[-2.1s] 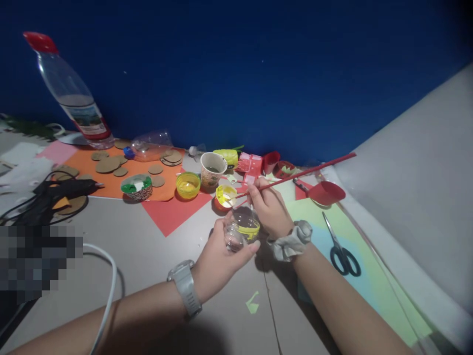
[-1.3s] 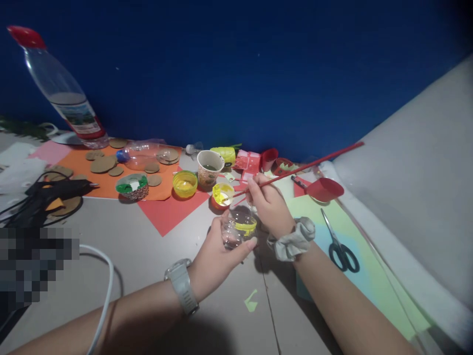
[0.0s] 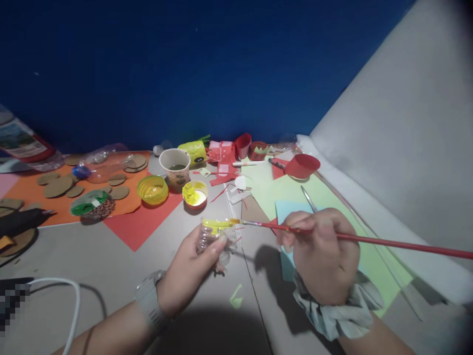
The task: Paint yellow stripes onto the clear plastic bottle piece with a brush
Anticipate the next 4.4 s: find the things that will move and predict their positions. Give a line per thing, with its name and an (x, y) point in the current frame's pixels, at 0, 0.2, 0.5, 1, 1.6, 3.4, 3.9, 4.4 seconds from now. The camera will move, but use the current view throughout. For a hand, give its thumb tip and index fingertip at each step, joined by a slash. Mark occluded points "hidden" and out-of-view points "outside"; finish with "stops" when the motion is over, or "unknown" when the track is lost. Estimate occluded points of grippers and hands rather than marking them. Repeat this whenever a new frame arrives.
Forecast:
long red paintbrush: (351, 238) (347, 237) (348, 238) (346, 239) (343, 244) hidden hidden (312, 262)
left hand: (226, 235)/(228, 235) (225, 235)/(227, 233) (225, 236)/(227, 232) (223, 236)/(225, 232) (227, 237)/(226, 231) (230, 238)/(216, 228) (230, 238)/(215, 228) (230, 239)/(217, 231)
right hand: (313, 220)/(298, 231) (309, 221)/(295, 233) (305, 223)/(292, 233) (307, 223)/(294, 234) (304, 226)/(292, 235) unknown

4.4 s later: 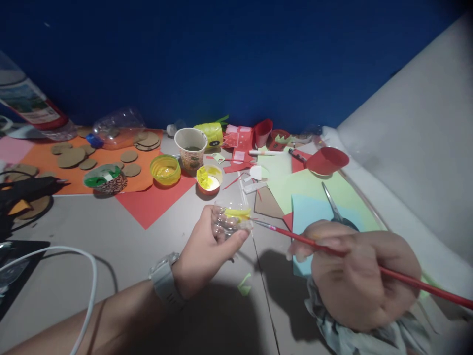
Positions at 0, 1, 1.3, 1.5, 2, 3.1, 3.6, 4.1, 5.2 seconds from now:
clear plastic bottle piece with yellow stripes: (232, 219) (234, 221) (235, 220) (236, 221) (235, 220) (235, 221) (236, 220) (237, 219) (231, 207)
long red paintbrush: (360, 262) (400, 214) (413, 219) (414, 224) (411, 223) (404, 226) (400, 227) (407, 221) (280, 135)
left hand: (248, 227)/(232, 218) (235, 223)/(243, 227) (234, 221)/(242, 227) (234, 223)/(242, 228) (235, 221)/(243, 231) (236, 222)/(240, 225) (237, 221)/(241, 225) (248, 234)/(245, 219) (240, 227)/(215, 191)
right hand: (343, 245)/(330, 245) (349, 191)/(337, 213) (345, 195)/(335, 214) (351, 196)/(336, 215) (348, 197)/(334, 215) (349, 197)/(341, 217) (345, 198)/(334, 215) (358, 191)/(344, 207) (232, 151)/(236, 167)

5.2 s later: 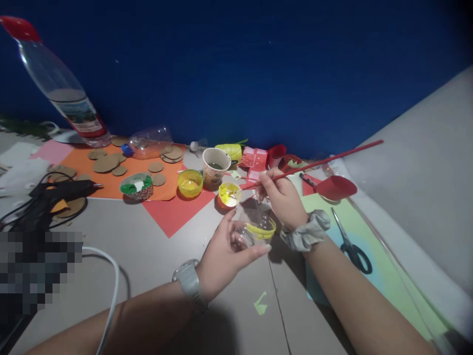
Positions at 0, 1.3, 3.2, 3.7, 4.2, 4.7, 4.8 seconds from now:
clear plastic bottle piece with yellow stripes: (256, 225) (249, 221) (250, 225) (253, 225) (253, 225) (245, 224) (248, 225)
long red paintbrush: (306, 167) (381, 297) hidden hidden (418, 285) (351, 184) (334, 188)
left hand: (269, 245)/(238, 208) (238, 218)/(249, 222) (254, 229)/(249, 226) (248, 224)/(252, 232) (246, 223)/(252, 232) (244, 224)/(240, 219) (247, 226)/(242, 220)
right hand: (260, 175)/(261, 188) (397, 250)/(358, 233) unknown

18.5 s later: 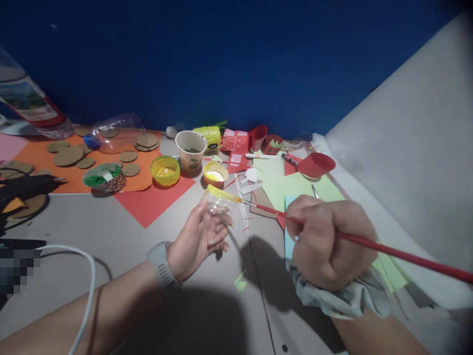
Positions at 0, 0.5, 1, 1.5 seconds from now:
clear plastic bottle piece with yellow stripes: (221, 202) (229, 210) (197, 194) (182, 192)
long red paintbrush: hidden (362, 140) (285, 139) (251, 148)
left hand: (207, 199)/(228, 212) (219, 204)/(237, 214) (192, 190)/(206, 194) (176, 191)/(194, 195)

